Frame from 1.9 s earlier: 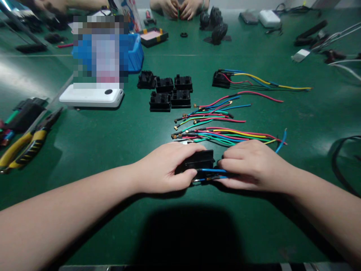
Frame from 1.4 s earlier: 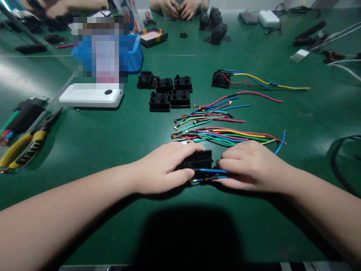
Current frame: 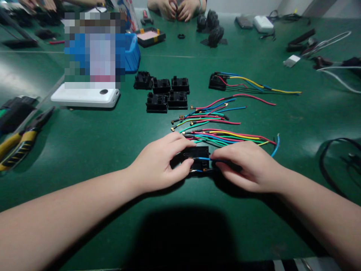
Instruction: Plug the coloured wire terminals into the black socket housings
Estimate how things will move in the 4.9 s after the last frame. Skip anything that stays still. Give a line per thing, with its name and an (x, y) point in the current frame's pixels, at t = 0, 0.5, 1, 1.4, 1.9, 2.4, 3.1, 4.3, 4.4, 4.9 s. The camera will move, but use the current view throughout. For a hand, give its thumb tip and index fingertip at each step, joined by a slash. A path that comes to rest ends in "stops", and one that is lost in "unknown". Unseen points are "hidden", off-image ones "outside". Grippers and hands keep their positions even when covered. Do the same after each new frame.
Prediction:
black socket housing with blue wires: (196, 161) (196, 169) (194, 170) (194, 170) (194, 170) (192, 170) (192, 170) (190, 160) stops
long green wire: hidden hidden hidden hidden hidden (218, 139) (244, 139) (241, 151) stops
left hand: (191, 161)/(196, 148) (189, 154)/(191, 155) (191, 155)/(193, 159) (189, 155)/(190, 159) (188, 158)/(183, 163) (180, 137)/(177, 144) (185, 147)/(188, 147) (189, 150)/(187, 152) (189, 149)/(186, 152) (187, 164)/(196, 149)
right hand: (220, 166)/(211, 165) (216, 173)/(203, 164) (214, 180)/(206, 173) (220, 155)/(211, 146) (223, 140)/(223, 141) (229, 140)/(230, 141) (229, 152)/(211, 145) (226, 157)/(225, 162) stops

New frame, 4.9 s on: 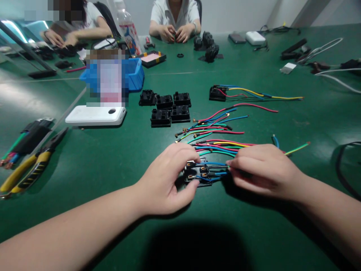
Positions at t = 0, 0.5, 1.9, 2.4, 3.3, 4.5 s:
left hand: (194, 179)/(203, 164) (198, 175)/(203, 166) (198, 174)/(203, 169) (197, 176)/(202, 171) stops
right hand: (231, 170)/(233, 176) (232, 173)/(225, 173) (234, 172)/(226, 169) (233, 170)/(225, 171) (251, 156)/(236, 158) (229, 167)/(232, 169)

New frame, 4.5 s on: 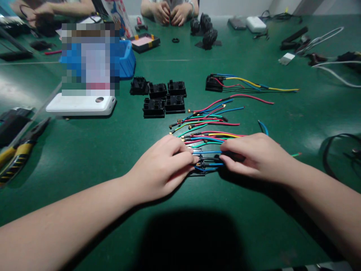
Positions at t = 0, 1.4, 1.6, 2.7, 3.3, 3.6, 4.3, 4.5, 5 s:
long green wire: (245, 158) (242, 158) (242, 158) (240, 160) (240, 161) (240, 160) (236, 157) (235, 158) (237, 160)
right hand: (222, 158)/(226, 160) (213, 174)/(194, 162) (215, 172)/(194, 163) (216, 171)/(199, 162) (212, 174)/(198, 164) (215, 176)/(201, 169) (215, 176)/(199, 170) (213, 175)/(199, 171) (213, 174)/(196, 166)

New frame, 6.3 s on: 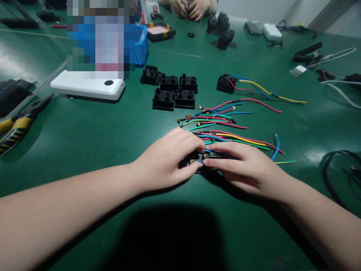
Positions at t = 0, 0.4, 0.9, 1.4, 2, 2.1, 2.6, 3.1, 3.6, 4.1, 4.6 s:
black socket housing with blue wires: (198, 159) (202, 158) (205, 159) (205, 159) (205, 160) (206, 159) (205, 159) (204, 161) (204, 162) (201, 154) (197, 155)
long green wire: (251, 161) (255, 159) (257, 159) (259, 161) (260, 162) (260, 162) (260, 162) (257, 161) (255, 160) (255, 162) hidden
left hand: (199, 161)/(203, 154) (200, 162)/(201, 159) (201, 161)/(204, 158) (201, 163)/(206, 160) (200, 162)/(207, 159) (201, 163)/(206, 158) (201, 163)/(207, 156) (201, 163)/(203, 161) (202, 168)/(209, 160) (203, 163)/(207, 141) (202, 167)/(210, 142)
right hand: (224, 169)/(204, 164) (225, 169)/(206, 164) (226, 166)/(212, 156) (224, 167)/(210, 156) (222, 165)/(210, 152) (223, 166)/(210, 152) (222, 165)/(211, 153) (222, 165)/(211, 153) (221, 167)/(224, 164) (223, 170)/(230, 171) (218, 174)/(225, 180)

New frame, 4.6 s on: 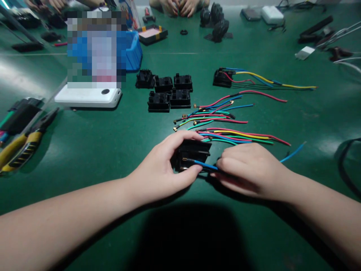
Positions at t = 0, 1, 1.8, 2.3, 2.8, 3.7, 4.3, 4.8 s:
black socket housing with blue wires: (193, 156) (190, 150) (190, 151) (189, 151) (193, 151) (216, 99) (209, 87) (210, 84)
left hand: (198, 168)/(204, 142) (197, 163)/(197, 136) (197, 163)/(201, 139) (199, 161)/(201, 137) (199, 162)/(201, 135) (195, 145)/(194, 133) (199, 150)/(198, 143) (199, 155)/(199, 158)
right hand: (216, 174)/(223, 179) (215, 169)/(216, 169) (212, 169)/(221, 173) (214, 169)/(215, 168) (219, 163)/(213, 155) (250, 102)/(253, 107) (232, 91)/(232, 83) (236, 91)/(230, 91)

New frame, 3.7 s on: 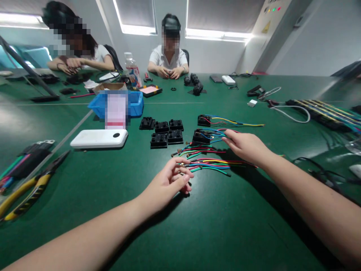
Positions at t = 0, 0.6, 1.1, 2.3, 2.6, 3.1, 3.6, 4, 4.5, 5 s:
black socket housing with blue wires: (201, 137) (196, 126) stops
black socket housing: (175, 138) (175, 138) (175, 138) (175, 138) (175, 138) (175, 138) (175, 138) (173, 140) (208, 188) (198, 175)
bunch of coloured wires: (206, 161) (206, 161) (206, 161) (204, 157) (209, 158) (205, 146) (204, 140) (201, 142) stops
left hand: (191, 175)/(189, 166) (194, 178)/(193, 172) (194, 182)/(195, 184) (194, 179)/(196, 181) (193, 172)/(192, 177) (171, 139)/(169, 133) (169, 143)/(173, 132) (171, 143)/(171, 140) (204, 192)/(206, 182) (197, 182)/(200, 170)
right hand: (223, 140)/(227, 142) (212, 130)/(211, 124) (214, 132)/(210, 131) (206, 164)/(196, 152) (209, 162)/(202, 158) (203, 150)/(199, 146) (202, 143)/(197, 141) (197, 144)/(195, 140) stops

